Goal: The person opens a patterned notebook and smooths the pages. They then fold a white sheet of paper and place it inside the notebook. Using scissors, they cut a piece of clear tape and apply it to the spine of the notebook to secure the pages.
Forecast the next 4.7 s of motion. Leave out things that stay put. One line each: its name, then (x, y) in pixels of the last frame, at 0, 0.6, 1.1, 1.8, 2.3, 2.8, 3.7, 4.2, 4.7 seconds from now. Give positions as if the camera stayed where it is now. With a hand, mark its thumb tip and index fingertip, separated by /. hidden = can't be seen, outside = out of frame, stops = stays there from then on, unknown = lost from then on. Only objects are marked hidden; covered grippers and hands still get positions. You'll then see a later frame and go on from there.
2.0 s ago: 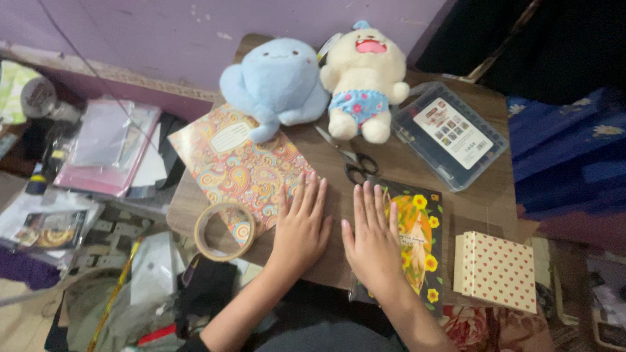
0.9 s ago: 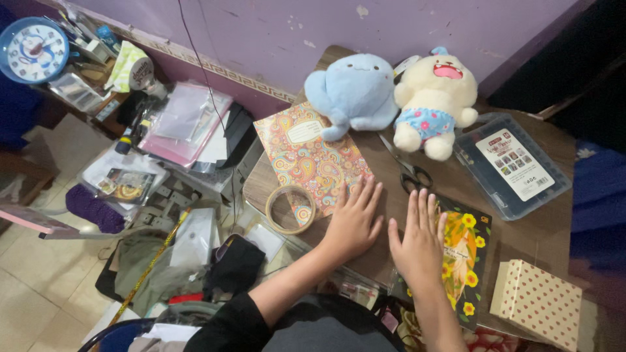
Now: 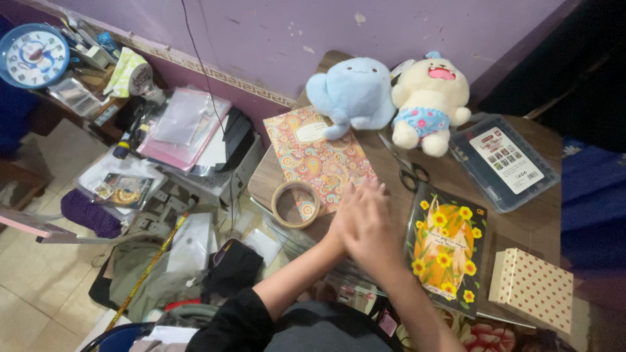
roll of tape: (295, 204) (312, 174) (431, 173) (446, 183) stops
paisley paper book cover with white inside: (320, 158) (320, 158) (320, 163) (308, 168) (393, 137) (440, 174) (495, 239) (517, 233) (565, 189)
left hand: (381, 215)/(386, 187) (350, 241)/(356, 221) (306, 222)/(304, 203) (301, 222)/(300, 212) (325, 243)/(322, 207) (321, 256)/(313, 208) (416, 225)/(395, 179) (505, 334)/(498, 241) (426, 266)/(460, 172)
right hand: (342, 227)/(354, 193) (318, 203)/(317, 193) (418, 190)/(426, 187) (320, 220)/(313, 206) (431, 171)/(418, 171) (558, 218)/(553, 199) (594, 299)/(581, 276) (617, 294)/(596, 260) (598, 241)/(570, 197)

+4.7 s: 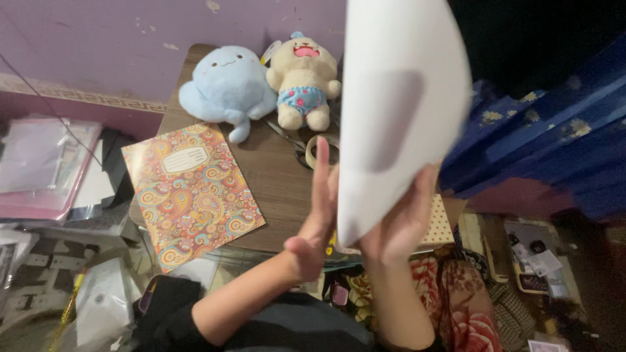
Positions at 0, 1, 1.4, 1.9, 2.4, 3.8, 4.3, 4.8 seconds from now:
paisley paper book cover with white inside: (386, 137) (331, 199) (295, 203) (281, 195) (270, 197) (248, 210) (240, 206) (244, 212)
cream box with red hearts: (436, 223) (436, 223) (436, 223) (436, 223) (436, 223) (255, 193) (244, 195) (237, 190)
left hand: (295, 244)/(320, 142) (291, 249)/(298, 228) (271, 261)/(274, 233) (269, 257)/(245, 218) (232, 250)/(222, 227) (177, 248)/(187, 243) (162, 258)/(164, 238) (198, 253)/(194, 225)
right hand: (429, 171)/(403, 140) (293, 227)/(301, 198) (259, 224)/(263, 189) (254, 215)/(259, 176) (397, 232)/(457, 211) (262, 231)/(254, 170) (253, 233)/(244, 176) (249, 226)/(243, 184)

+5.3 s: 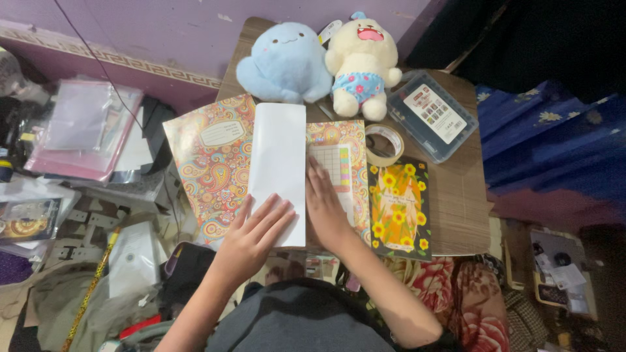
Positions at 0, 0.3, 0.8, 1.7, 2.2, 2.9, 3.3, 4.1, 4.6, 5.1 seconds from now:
roll of tape: (382, 145) (382, 145) (382, 145) (382, 145) (382, 145) (382, 145) (382, 145) (433, 99) (418, 101) (418, 101)
paisley paper book cover with white inside: (298, 184) (297, 182) (297, 182) (302, 187) (301, 188) (306, 188) (308, 191) (324, 203) (367, 215) (385, 214)
black book with yellow flowers: (399, 207) (399, 207) (399, 207) (399, 207) (406, 216) (481, 144) (456, 115) stops
left hand: (273, 234)/(291, 209) (276, 238)/(294, 209) (284, 254)/(305, 222) (274, 187)/(249, 149) (274, 188)/(248, 149) (279, 189)/(253, 149) (282, 190)/(258, 149) (303, 199)/(287, 155) (350, 208)/(329, 167) (339, 158)/(347, 132)
right hand: (304, 197)/(298, 165) (317, 188)/(308, 168) (300, 164)/(305, 164) (399, 239)/(445, 233) (419, 252)/(451, 250) (514, 186)/(517, 175) (481, 145)/(491, 142) (424, 124)/(428, 119) (421, 152)/(427, 131) (374, 217)/(388, 191)

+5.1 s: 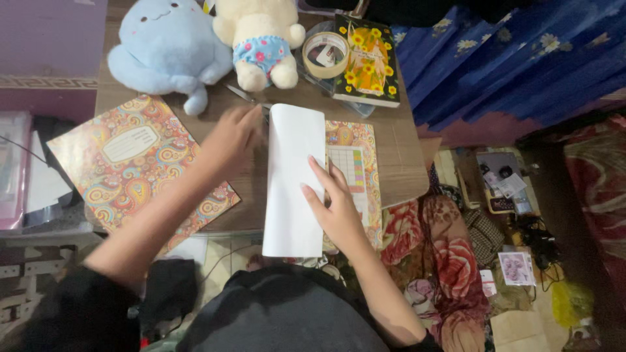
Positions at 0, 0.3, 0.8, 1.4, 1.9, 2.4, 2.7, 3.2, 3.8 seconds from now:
paisley paper book cover with white inside: (313, 183) (310, 181) (310, 180) (304, 178) (285, 177) (281, 178) stops
black-handled scissors: (250, 100) (252, 97) (259, 96) (178, 99) (156, 156) (146, 168) stops
left hand: (258, 137)/(257, 107) (245, 121)/(253, 109) (251, 109)/(254, 98) (181, 118)/(174, 123) (152, 160)/(134, 159) (246, 187)/(226, 162) (250, 189)/(230, 156) (249, 153)/(238, 123) (285, 205)/(267, 170)
right hand: (302, 190)/(309, 158) (299, 186)/(305, 155) (303, 186)/(308, 155) (296, 182)/(298, 152) (275, 184)/(278, 151) (278, 183)/(276, 154) stops

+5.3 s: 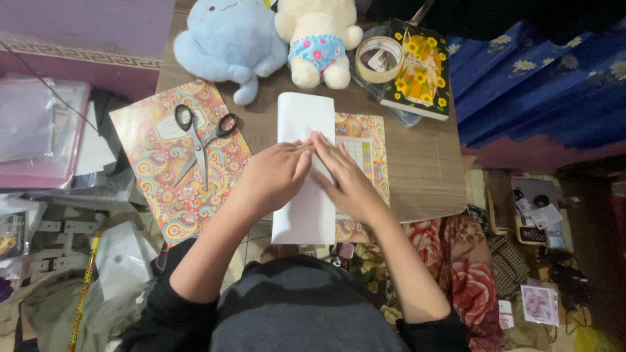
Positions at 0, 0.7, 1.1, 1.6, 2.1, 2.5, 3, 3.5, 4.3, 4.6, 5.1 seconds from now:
left hand: (309, 155)/(309, 144) (227, 172)/(255, 155) (209, 191)/(292, 171) (294, 161)/(259, 122) (283, 207)/(260, 161) (255, 186)/(243, 169) (316, 197)/(297, 135) (310, 182)/(298, 132) (304, 178)/(297, 129) (305, 178)/(297, 128) (306, 187)/(296, 134)
right hand: (314, 175)/(313, 135) (324, 172)/(315, 128) (323, 175)/(314, 130) (325, 175)/(315, 131) (326, 174)/(315, 128) (327, 173)/(316, 129) (351, 160)/(337, 121) (384, 150)/(361, 129) (334, 192)/(341, 156) (346, 209)/(350, 176) (334, 208)/(331, 177)

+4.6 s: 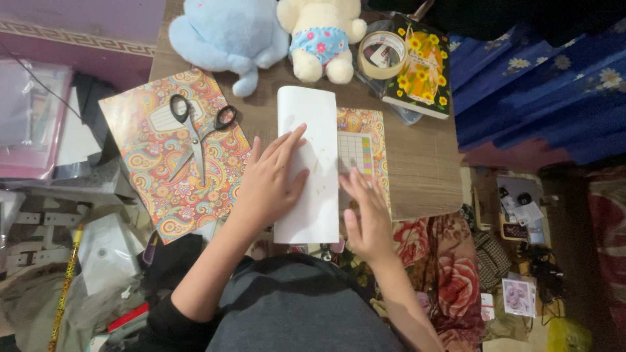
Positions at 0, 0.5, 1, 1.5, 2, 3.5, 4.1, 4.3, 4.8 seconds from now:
left hand: (306, 174)/(300, 124) (307, 183)/(299, 129) (284, 216)/(272, 214) (301, 181)/(282, 165) (284, 159)/(281, 129) (297, 181)/(301, 152) (306, 184)/(308, 155) (319, 188)/(321, 159) (320, 189)/(314, 150)
right hand: (347, 207)/(352, 174) (336, 206)/(333, 174) (337, 203)/(331, 175) (334, 202)/(330, 174) (335, 200)/(331, 172) (377, 182)/(388, 167) (368, 173)/(370, 182) (351, 175)/(353, 181) (323, 190)/(329, 179)

